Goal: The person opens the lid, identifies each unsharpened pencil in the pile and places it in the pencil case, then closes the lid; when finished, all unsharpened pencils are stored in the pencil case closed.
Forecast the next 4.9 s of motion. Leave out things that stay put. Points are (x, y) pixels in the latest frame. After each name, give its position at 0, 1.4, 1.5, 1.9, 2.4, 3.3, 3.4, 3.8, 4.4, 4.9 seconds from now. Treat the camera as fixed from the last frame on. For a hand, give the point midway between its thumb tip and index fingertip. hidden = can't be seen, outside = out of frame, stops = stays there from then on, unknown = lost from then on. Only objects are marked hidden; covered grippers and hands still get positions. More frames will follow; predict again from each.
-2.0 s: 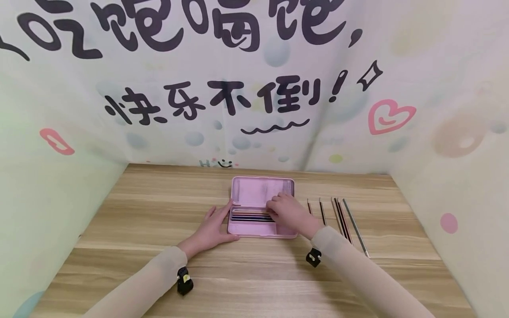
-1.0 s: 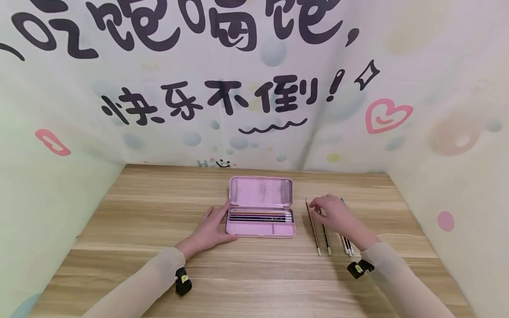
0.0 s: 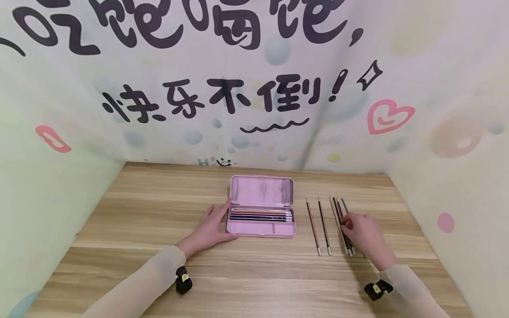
dark navy pencil: (343, 226) (336, 222) (336, 220) (332, 214) (315, 205) (273, 207) (271, 210) (261, 209) stops
right hand: (341, 226) (335, 224) (335, 223) (329, 215) (315, 207) (279, 211) (276, 212) (266, 210) stops

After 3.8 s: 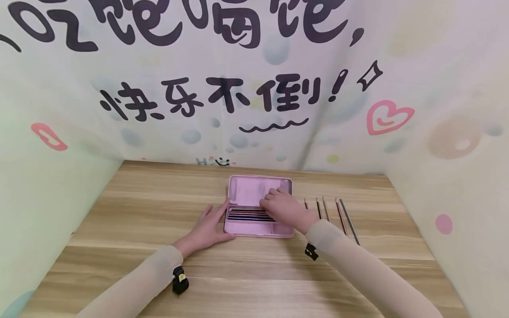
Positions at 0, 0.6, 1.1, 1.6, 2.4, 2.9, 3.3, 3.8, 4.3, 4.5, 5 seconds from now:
right hand: (264, 210) (264, 209) (262, 211) (272, 212) (315, 215) (343, 219) (352, 227) (355, 234) (360, 240) (361, 240) (348, 238)

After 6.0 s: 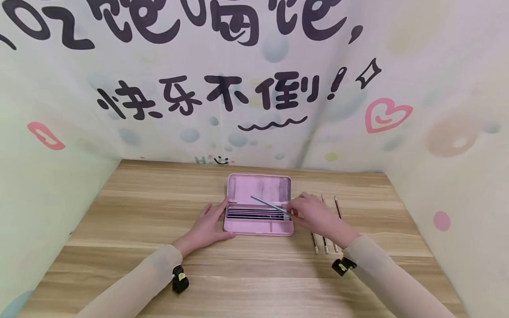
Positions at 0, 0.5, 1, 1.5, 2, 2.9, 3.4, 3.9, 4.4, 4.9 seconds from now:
pink pencil case: (258, 207) (258, 207) (258, 207) (258, 207) (258, 207) (259, 208) (259, 216) stops
light blue pencil: (278, 208) (259, 211) (257, 214) (258, 215) (258, 215) (258, 215) (258, 215) hidden hidden hidden
right hand: (288, 216) (271, 211) (269, 212) (290, 189) (290, 178) (290, 180) (292, 201) (290, 220) (288, 228) (287, 221)

